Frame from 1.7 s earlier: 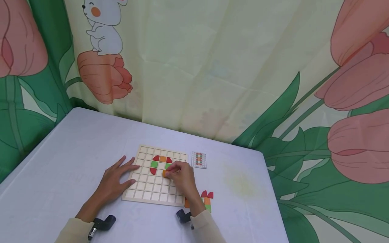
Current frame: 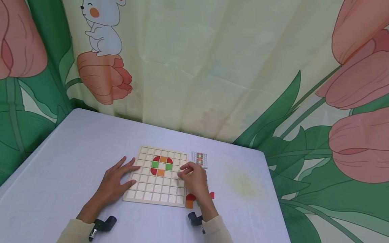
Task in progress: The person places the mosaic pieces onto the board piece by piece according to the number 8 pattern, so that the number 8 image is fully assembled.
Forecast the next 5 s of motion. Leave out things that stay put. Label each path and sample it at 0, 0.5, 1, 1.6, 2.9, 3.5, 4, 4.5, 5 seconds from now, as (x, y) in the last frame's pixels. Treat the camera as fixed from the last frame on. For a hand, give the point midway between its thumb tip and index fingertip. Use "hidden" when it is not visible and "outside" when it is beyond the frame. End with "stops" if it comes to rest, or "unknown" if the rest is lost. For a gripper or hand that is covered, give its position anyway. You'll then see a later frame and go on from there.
red quarter-circle tile: (189, 197) (189, 197) (189, 197) (190, 198) (191, 187) (183, 185) (152, 179) stops
right hand: (180, 172) (193, 182) (193, 193) (191, 199) (191, 187) (186, 183) (178, 183) (154, 179) (153, 180)

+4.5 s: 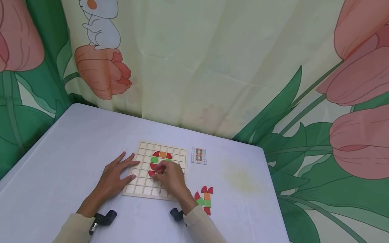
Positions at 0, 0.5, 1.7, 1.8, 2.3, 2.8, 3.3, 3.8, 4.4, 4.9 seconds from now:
red quarter-circle tile: (151, 173) (152, 173) (192, 184) (192, 184) (197, 182) (193, 184) (193, 183) (192, 179) (174, 169) (168, 169)
right hand: (154, 175) (153, 175) (194, 182) (195, 183) (197, 184) (195, 184) (194, 184) (194, 177) (177, 167) (171, 168)

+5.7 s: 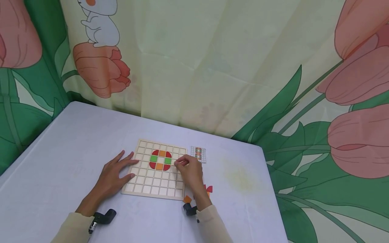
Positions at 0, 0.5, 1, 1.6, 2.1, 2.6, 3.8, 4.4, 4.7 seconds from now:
red quarter-circle tile: (196, 195) (196, 195) (196, 195) (197, 194) (194, 189) (173, 178) (150, 174) stops
right hand: (176, 163) (193, 175) (196, 194) (196, 195) (194, 188) (176, 175) (152, 173) (162, 170) (179, 173)

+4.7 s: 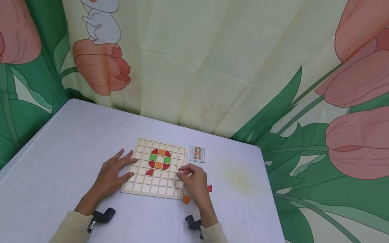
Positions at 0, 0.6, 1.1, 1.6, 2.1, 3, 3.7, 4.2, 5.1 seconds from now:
orange square tile: (205, 195) (205, 195) (204, 193) (203, 194) (203, 195) (181, 181) (160, 173) stops
right hand: (179, 172) (204, 190) (206, 191) (204, 194) (206, 196) (184, 179) (162, 172) (159, 172) (195, 175)

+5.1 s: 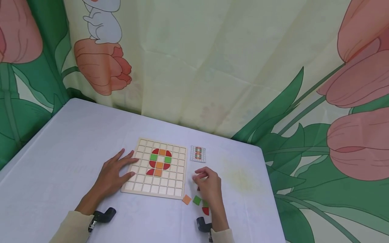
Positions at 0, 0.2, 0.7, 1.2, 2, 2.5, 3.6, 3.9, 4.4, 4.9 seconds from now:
red quarter-circle tile: hidden hidden (212, 188) (212, 188) (197, 178) (179, 173) (165, 173) stops
right hand: (196, 175) (207, 181) (211, 189) (215, 188) (199, 178) (179, 171) (167, 172) (167, 173) (168, 175) (172, 174)

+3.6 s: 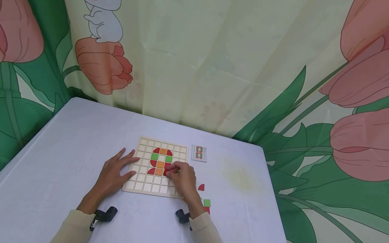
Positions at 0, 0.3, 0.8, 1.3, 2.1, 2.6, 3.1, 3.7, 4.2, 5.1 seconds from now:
green square tile: (198, 200) (198, 200) (198, 200) (198, 200) (198, 200) (198, 199) (196, 199) (192, 192) (172, 184) (150, 179)
right hand: (168, 171) (168, 172) (169, 174) (173, 173) (200, 192) (200, 201) (199, 200) (196, 192) (175, 184) (152, 178)

